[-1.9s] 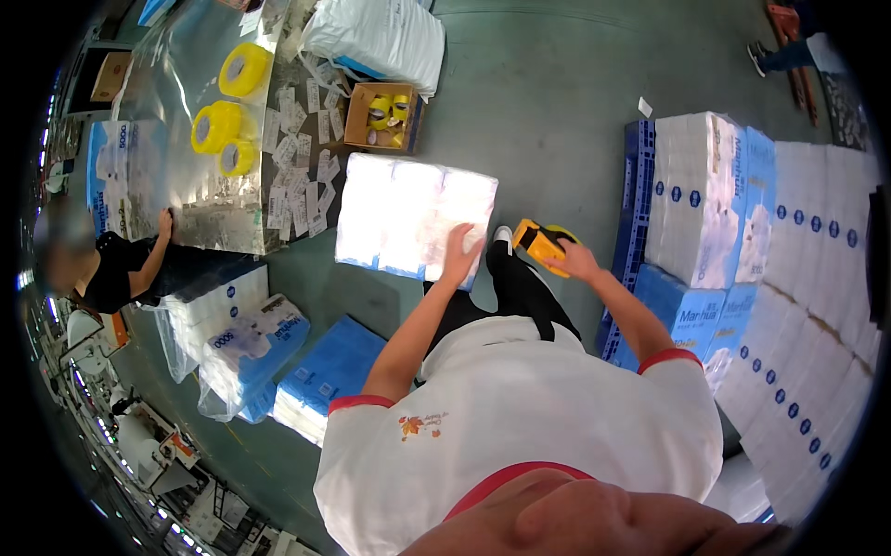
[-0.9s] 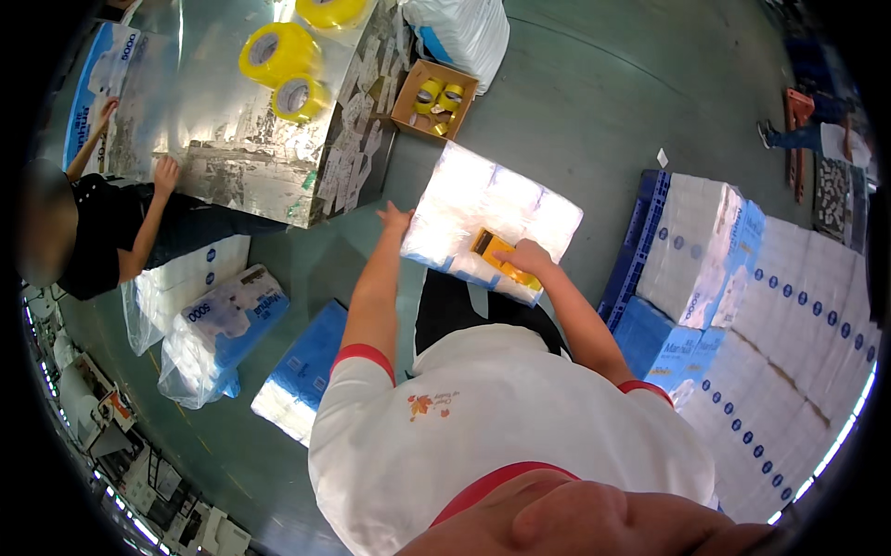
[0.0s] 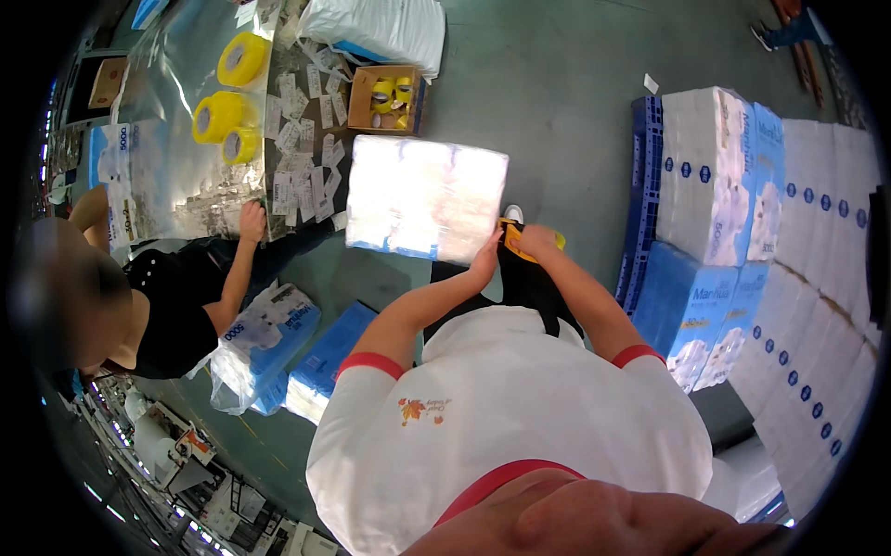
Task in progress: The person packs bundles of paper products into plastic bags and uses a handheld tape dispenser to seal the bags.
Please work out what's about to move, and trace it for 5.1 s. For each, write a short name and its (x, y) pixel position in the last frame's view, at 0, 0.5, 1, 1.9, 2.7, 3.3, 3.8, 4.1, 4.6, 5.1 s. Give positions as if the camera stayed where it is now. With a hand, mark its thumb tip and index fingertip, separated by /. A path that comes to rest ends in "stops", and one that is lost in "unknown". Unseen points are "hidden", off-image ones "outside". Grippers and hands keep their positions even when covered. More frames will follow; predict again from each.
yellow tape dispenser: (529, 240) (610, 260) (453, 202) hidden hidden hidden hidden (452, 206) stops
paper bundle in clear plastic bag: (262, 345) (262, 345) (262, 345) (262, 345) (253, 354) (253, 348) (280, 322) (304, 307) (348, 279) (432, 300)
left hand: (491, 253)/(498, 233) (510, 220)/(511, 198) (426, 231)/(418, 221) (394, 384)/(398, 379) (410, 384)/(417, 378) (382, 388)/(387, 382) (403, 403)/(409, 400) (395, 398)/(399, 396) (385, 382)/(390, 380) (376, 367)/(382, 362)
right hand: (515, 243)/(529, 240) (599, 253)/(618, 257) (472, 223)/(473, 192) (327, 327)/(312, 319) (238, 352)/(239, 350) (252, 335)/(253, 334) (306, 325)/(308, 324) (367, 353)/(367, 353) (430, 357)/(429, 356) (548, 368)/(546, 368)

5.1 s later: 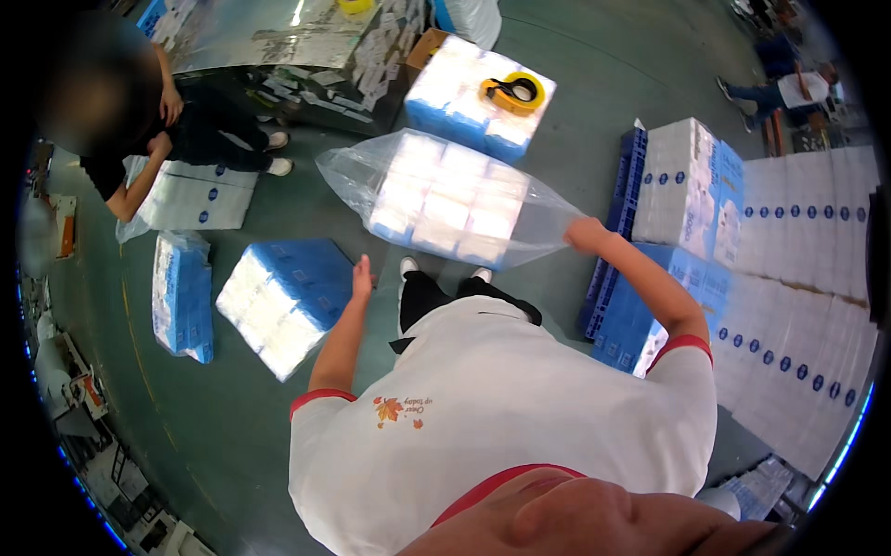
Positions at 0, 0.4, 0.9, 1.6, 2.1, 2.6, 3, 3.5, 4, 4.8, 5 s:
yellow tape dispenser: (514, 93) (514, 93) (514, 93) (514, 93) (514, 93) (514, 93) (514, 93) (511, 93) (547, 148) (596, 298) (582, 309)
paper bundle in clear plastic bag: (448, 197) (546, 246) (560, 246) (551, 246) (547, 246) (542, 249) (546, 252) (547, 242) (559, 249) stops
left hand: (366, 255)/(367, 262) (476, 201)/(448, 173) (463, 171)/(461, 180) (520, 266)/(528, 245) unknown
right hand: (578, 243)/(575, 244) (639, 293)/(636, 292) (650, 296)/(656, 299) (645, 280)/(647, 272) (604, 279)/(616, 264) (565, 274)/(556, 282) (564, 272)/(552, 290) (508, 115)/(516, 102) (541, 175)/(553, 164) (587, 305)/(576, 313) (576, 311)/(564, 318)

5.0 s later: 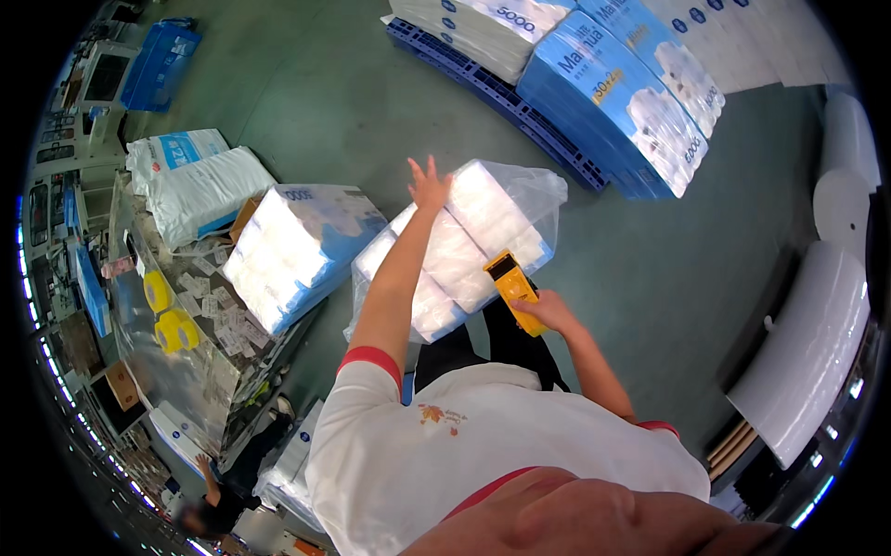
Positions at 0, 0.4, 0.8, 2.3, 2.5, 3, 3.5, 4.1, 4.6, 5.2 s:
yellow tape dispenser: (517, 292) (519, 287) (537, 313) (433, 334) (436, 329) (446, 319) (451, 319) (512, 331) (553, 361) (378, 293)
left hand: (448, 178)/(429, 159) (480, 287)/(478, 284) (480, 263)/(472, 238) (414, 292)/(420, 297) (380, 248)/(385, 250) (396, 219)/(391, 210) (444, 334)/(446, 313) (440, 336)/(436, 324) (381, 305)/(370, 288) (457, 324)/(455, 313)
right hand: (514, 303)/(520, 307) (519, 294)/(520, 300) (538, 325)/(543, 328) (441, 353)/(455, 347) (437, 341)/(452, 343) (446, 324)/(457, 329) (451, 327)/(461, 331) (491, 329)/(500, 325) (544, 358)/(552, 363) (399, 319)/(407, 294)

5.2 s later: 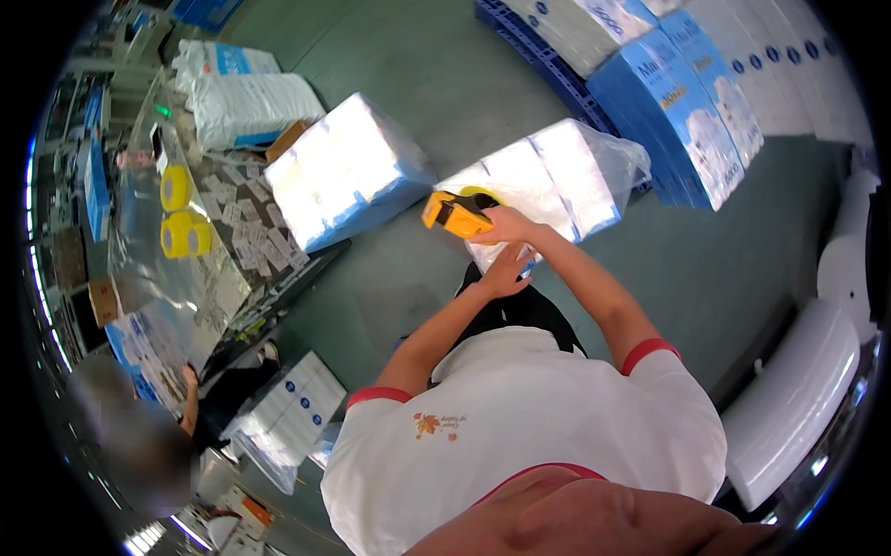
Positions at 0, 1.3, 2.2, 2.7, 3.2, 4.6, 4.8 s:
yellow tape dispenser: (461, 213) (533, 171) (583, 177) (606, 148) (609, 169) (655, 164) (623, 175)
left hand: (522, 268)/(523, 256) (442, 227)/(433, 235) (566, 197)/(542, 189) (560, 203)/(537, 191) (577, 165)/(572, 160) (545, 206)/(526, 194) (615, 213)/(605, 195)
right hand: (477, 243)/(485, 223) (529, 179)/(548, 172) (588, 186)/(592, 175) (600, 162)/(605, 155) (632, 186)/(629, 171) (648, 168)/(654, 165) (618, 187)/(622, 178)

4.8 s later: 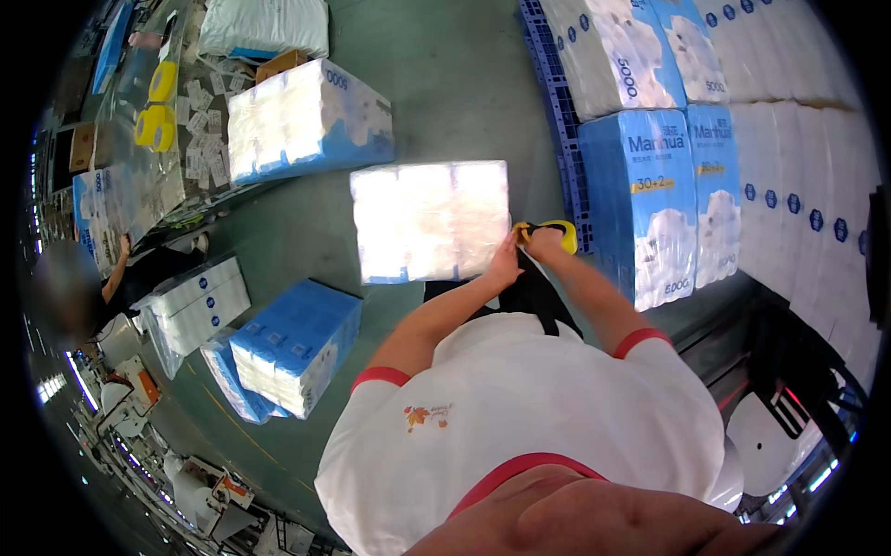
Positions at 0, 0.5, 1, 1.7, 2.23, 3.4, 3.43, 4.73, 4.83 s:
yellow tape dispenser: (546, 236) (574, 241) (445, 226) hidden hidden hidden hidden hidden hidden
paper bundle in clear plastic bag: (195, 307) (195, 307) (195, 307) (195, 307) (195, 307) (193, 315) (192, 315) (199, 247) (208, 246)
left hand: (514, 269)/(514, 247) (459, 213)/(439, 191) (397, 262)/(388, 248) (313, 354)/(314, 350) (267, 347)/(275, 347) (240, 345)/(246, 344) (241, 344)/(246, 342) (249, 316)/(254, 314) (263, 325)/(268, 323)
right hand: (532, 245)/(544, 239) (563, 250)/(578, 248) (460, 233)/(476, 212) (289, 246)/(285, 222) (211, 249)/(213, 237) (153, 290)/(154, 287) (155, 290)/(156, 288) (211, 267)/(215, 261) (222, 271)/(226, 268)

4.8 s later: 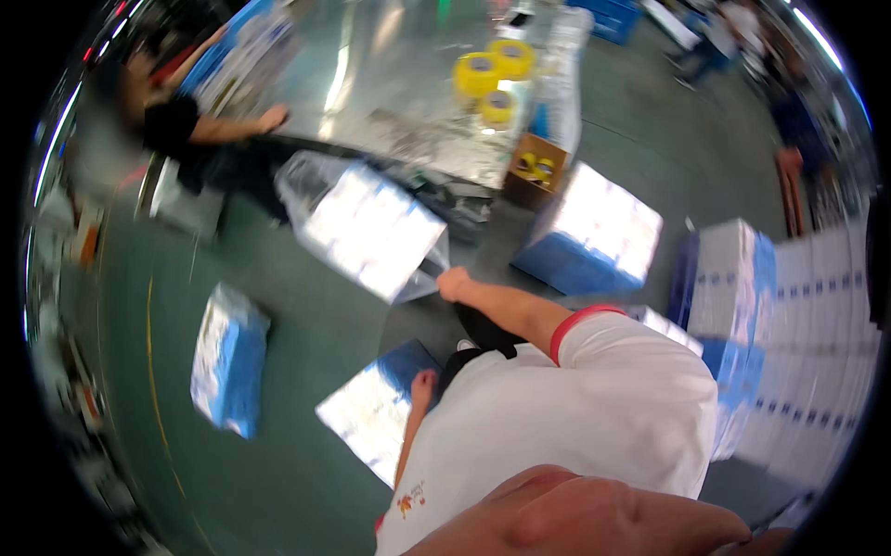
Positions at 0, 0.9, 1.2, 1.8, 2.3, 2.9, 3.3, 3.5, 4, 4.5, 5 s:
paper bundle in clear plastic bag: (369, 229) (496, 346) (520, 384) (574, 449) (610, 475) (614, 475) (627, 478) (626, 477) (630, 484) (617, 470) (625, 479)
left hand: (432, 372)/(434, 372) (496, 459)/(493, 456) (505, 477)/(500, 476) (555, 473)/(515, 470) (540, 489)/(530, 484) (536, 482)/(528, 483) (562, 489)/(544, 474) (569, 479)/(562, 473) (580, 515)/(580, 512) (585, 460)/(581, 457) (594, 490)/(599, 480)
right hand: (447, 288)/(448, 287) (551, 431)/(549, 428) (560, 469)/(559, 465) (623, 494)/(622, 491) (682, 486)/(681, 483) (684, 474)/(690, 469) (692, 460)/(694, 462) (703, 454)/(702, 453) (663, 497)/(661, 496) (654, 456)/(646, 454) (636, 469)/(639, 460)

